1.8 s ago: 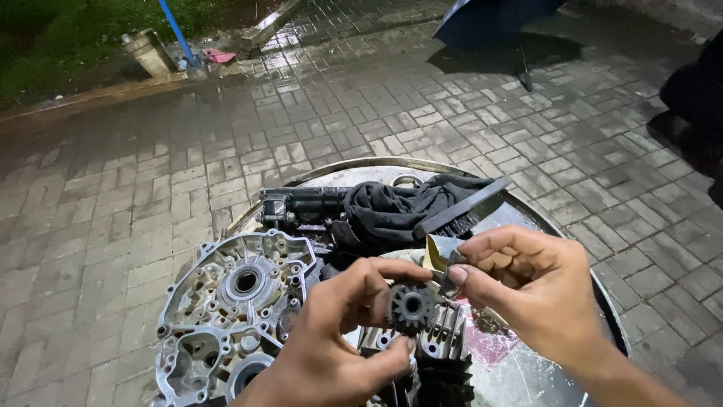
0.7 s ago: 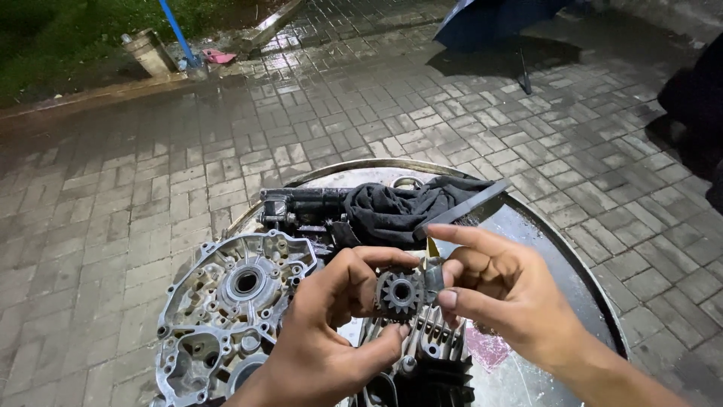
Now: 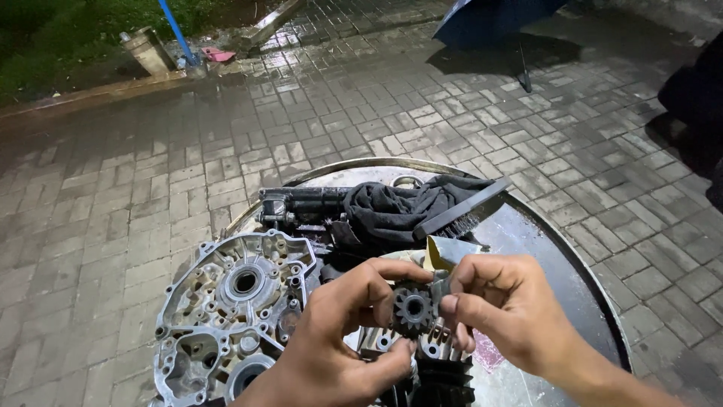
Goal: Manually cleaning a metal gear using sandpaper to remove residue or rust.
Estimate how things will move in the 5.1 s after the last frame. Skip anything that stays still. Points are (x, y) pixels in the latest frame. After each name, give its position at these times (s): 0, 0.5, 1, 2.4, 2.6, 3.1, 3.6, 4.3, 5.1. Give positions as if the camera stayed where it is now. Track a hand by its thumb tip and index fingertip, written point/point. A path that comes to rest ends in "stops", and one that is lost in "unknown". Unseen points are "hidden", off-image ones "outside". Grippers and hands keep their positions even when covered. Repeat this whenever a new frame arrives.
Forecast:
small folded gray sandpaper: (442, 296) (448, 291) (445, 296) (443, 314) stops
left hand: (408, 341)/(373, 327) (414, 347)/(372, 328) (411, 348)/(372, 331) (407, 341)/(369, 326) (406, 341)/(367, 326) (399, 340)/(366, 328) (402, 343)/(366, 328) (398, 340)/(361, 326) (423, 334)/(354, 318)
right hand: (440, 302)/(458, 314) (445, 297)/(475, 315) (443, 307)/(457, 327) (439, 317)/(462, 353) (437, 319)/(459, 353) (436, 321)/(461, 354) (437, 320)/(464, 350) (433, 327)/(466, 354) (435, 318)/(445, 355)

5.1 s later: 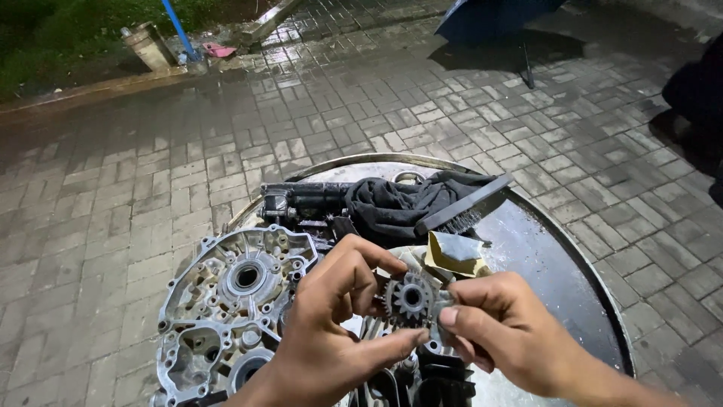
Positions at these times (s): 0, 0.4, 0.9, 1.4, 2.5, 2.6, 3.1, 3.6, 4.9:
small metal gear: (411, 297) (420, 313) (420, 314) (415, 309) (410, 303) (409, 301) (412, 298) (404, 290) (411, 297)
small folded gray sandpaper: (443, 311) (446, 310) (445, 311) (445, 303) (429, 299) (428, 298) (438, 286) (438, 302) (442, 290)
left hand: (425, 330)/(356, 313) (435, 351)/(373, 326) (435, 348)/(371, 329) (429, 341)/(367, 323) (427, 339)/(360, 316) (424, 334)/(361, 315) (429, 336)/(367, 314) (425, 327)/(361, 302) (427, 331)/(376, 310)
right hand: (436, 314)/(446, 351) (439, 318)/(461, 353) (441, 317)/(468, 352) (441, 311)/(451, 345) (438, 300)/(425, 285) (437, 300)/(429, 285) (441, 286)/(448, 283) (447, 307)/(451, 293) (441, 304)/(447, 291)

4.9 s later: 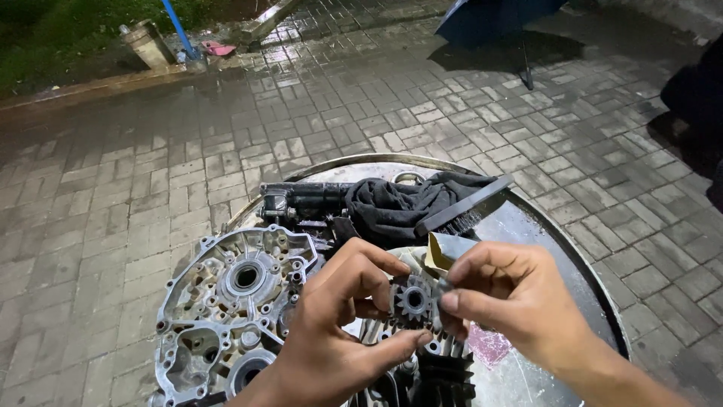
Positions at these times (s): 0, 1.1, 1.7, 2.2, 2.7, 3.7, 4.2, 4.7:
small metal gear: (413, 300) (423, 310) (421, 310) (422, 313) (423, 316) (409, 301) stops
small folded gray sandpaper: (444, 292) (449, 323) (444, 328) (449, 321) (445, 334) (444, 288) (439, 298) (438, 294)
left hand: (429, 334)/(379, 312) (430, 342)/(381, 328) (425, 340)/(371, 328) (430, 346)/(374, 330) (425, 347)/(376, 332) (425, 337)/(355, 318) (422, 338)/(355, 324) (425, 338)/(355, 324)
right hand: (442, 306)/(449, 293) (441, 326)/(460, 322) (440, 330)/(465, 324) (441, 322)/(469, 319) (438, 337)/(466, 331) (448, 321)/(444, 316) (434, 332)/(437, 327) (449, 355)/(458, 348)

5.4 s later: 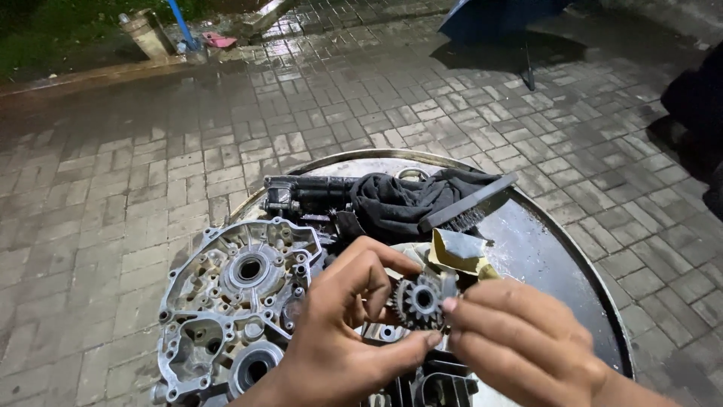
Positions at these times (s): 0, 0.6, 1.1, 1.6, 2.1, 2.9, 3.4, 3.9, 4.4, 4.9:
small metal gear: (421, 300) (426, 302) (428, 304) (428, 306) (421, 297) (427, 295) (426, 290) (430, 289) (440, 299) (443, 303)
small folded gray sandpaper: (448, 288) (451, 289) (454, 291) (454, 305) (471, 285) (458, 301) (447, 305) (451, 301) (465, 301) (464, 305)
left hand: (433, 330)/(370, 318) (436, 337)/(374, 320) (434, 341)/(376, 322) (432, 340)/(370, 318) (429, 335)/(361, 313) (426, 332)/(378, 311) (439, 326)/(417, 292) (429, 320)/(392, 294) (433, 330)/(398, 318) (431, 334)/(392, 327)
right hand: (443, 347)/(452, 337) (453, 346)/(462, 333) (450, 338)/(461, 332) (442, 356)/(454, 343) (476, 292)/(477, 302) (460, 320)/(461, 303) (444, 313)/(450, 303) (457, 292)/(459, 291) (465, 301)/(477, 307) (458, 313)/(476, 316)

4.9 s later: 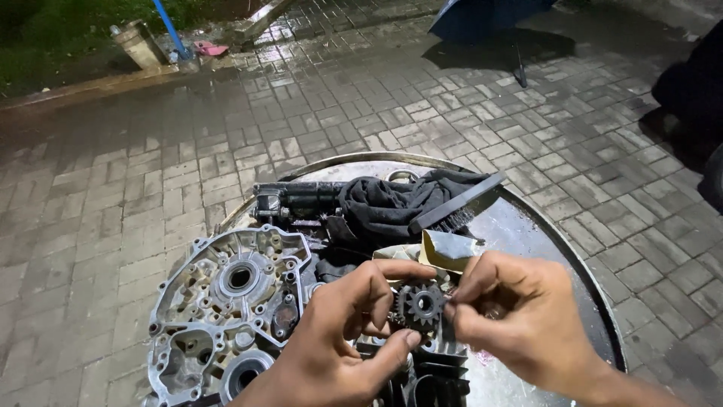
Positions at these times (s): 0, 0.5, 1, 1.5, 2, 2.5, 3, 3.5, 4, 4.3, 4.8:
small metal gear: (423, 304) (422, 310) (417, 308) (413, 297) (398, 301) (406, 309) (413, 315) (415, 311) (417, 309) (417, 313) (400, 293)
small folded gray sandpaper: (448, 305) (449, 306) (454, 282) (433, 306) (428, 302) (435, 305) (439, 314) (439, 315) (442, 309) (438, 327) (432, 293)
left hand: (413, 336)/(372, 330) (409, 339)/(371, 332) (403, 336)/(369, 332) (377, 329)/(398, 314) (418, 334)/(407, 291) (420, 336)/(416, 289) (423, 348)/(417, 308) (423, 342)/(413, 302) (428, 343)/(408, 304) (425, 348)/(409, 308) (421, 329)/(379, 288)
right hand: (442, 313)/(460, 316) (444, 317)/(453, 313) (465, 275)/(462, 285) (424, 326)/(420, 331) (441, 309)/(438, 314) (431, 303)/(439, 298) (431, 320)/(453, 315) (433, 319)/(452, 319) (435, 314)/(451, 314) (434, 331)/(452, 330) (434, 304)/(446, 308)

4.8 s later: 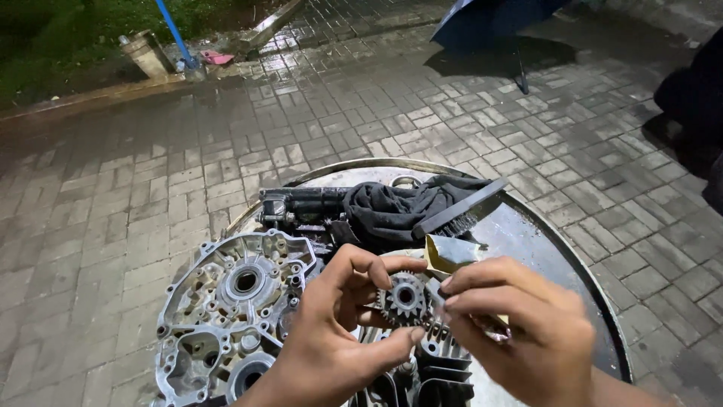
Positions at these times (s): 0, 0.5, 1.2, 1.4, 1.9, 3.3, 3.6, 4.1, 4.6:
small metal gear: (404, 296) (411, 302) (422, 315) (420, 314) (421, 316) (401, 297) (409, 302) (420, 310) (421, 313)
small folded gray sandpaper: (436, 296) (442, 298) (449, 304) (442, 319) (441, 333) (445, 296) (434, 309) (440, 321) (440, 322)
left hand: (425, 332)/(384, 291) (427, 338)/(386, 303) (427, 351)/(393, 317) (421, 349)/(393, 316) (424, 348)/(400, 331) (407, 335)/(366, 292) (408, 337)/(375, 311) (415, 346)/(383, 329) (418, 343)/(382, 333)
right hand: (438, 307)/(449, 311) (448, 310)/(440, 312) (443, 310)/(453, 306) (438, 329)/(457, 325) (437, 336)/(458, 336) (449, 303)/(452, 293) (437, 316)/(445, 308) (442, 330)/(461, 323) (447, 330)/(458, 324)

